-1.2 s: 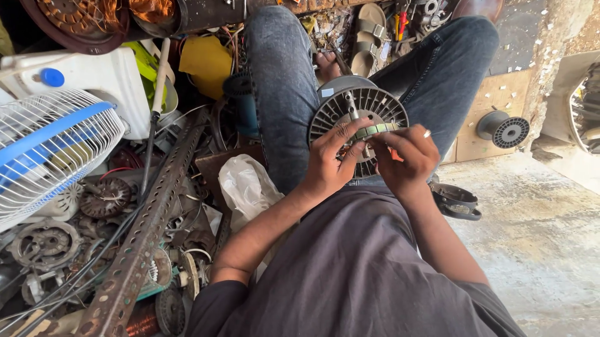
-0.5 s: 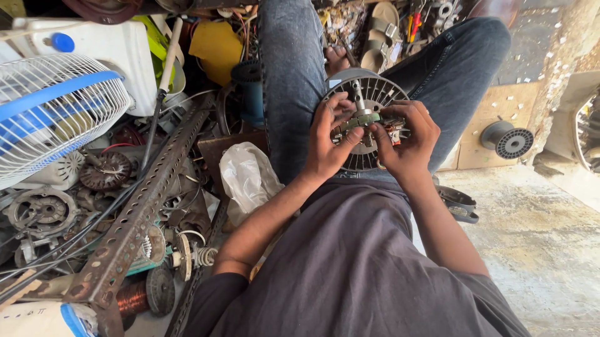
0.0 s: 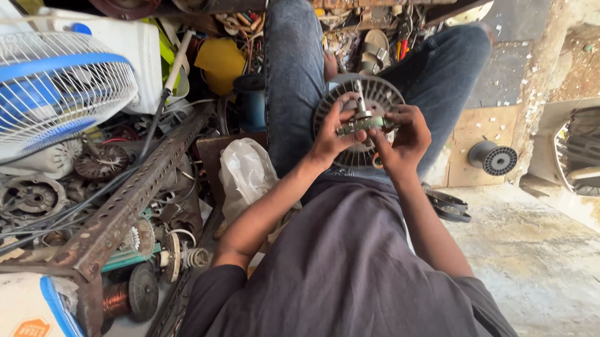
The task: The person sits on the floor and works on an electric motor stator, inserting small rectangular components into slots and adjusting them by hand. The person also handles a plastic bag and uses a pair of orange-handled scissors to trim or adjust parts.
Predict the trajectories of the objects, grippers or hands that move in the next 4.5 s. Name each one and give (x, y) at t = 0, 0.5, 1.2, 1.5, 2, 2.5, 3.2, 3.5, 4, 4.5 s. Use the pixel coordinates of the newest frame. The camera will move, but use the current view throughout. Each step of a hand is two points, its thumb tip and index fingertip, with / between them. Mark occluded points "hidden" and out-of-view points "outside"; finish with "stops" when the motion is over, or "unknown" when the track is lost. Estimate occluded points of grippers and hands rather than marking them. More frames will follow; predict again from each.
motor stator with copper coils and shaft: (364, 124) (368, 134) (347, 77) (350, 86) (362, 106) (363, 126) (363, 126) (363, 126) (363, 126) (356, 114)
orange-handled scissors: hidden hidden (431, 74) outside (411, 66) (388, 180) (363, 189) (353, 193) (371, 164) (385, 145)
left hand: (362, 138)/(356, 92) (373, 173)/(355, 95) (364, 123)/(332, 73) (360, 130)/(348, 85) (353, 149)/(366, 109) (351, 182)/(349, 149) (363, 214)/(363, 200) (332, 179)/(330, 172) (356, 168)/(352, 156) (346, 135)/(346, 130)
right hand: (370, 132)/(388, 117) (383, 160)/(411, 131) (425, 99)/(437, 76) outside (395, 87)/(416, 60) (384, 180)/(390, 168) (355, 204)/(362, 174) (371, 204)/(376, 191) (368, 179)/(365, 173) (382, 156)/(374, 148)

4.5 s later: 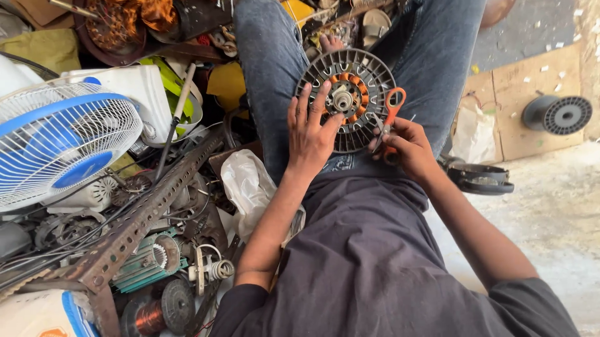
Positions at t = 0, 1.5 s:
orange-handled scissors: (388, 124) (367, 123)
left hand: (341, 122)/(340, 117) (351, 137)/(347, 135)
right hand: (388, 137)/(377, 130) (362, 131)/(359, 128)

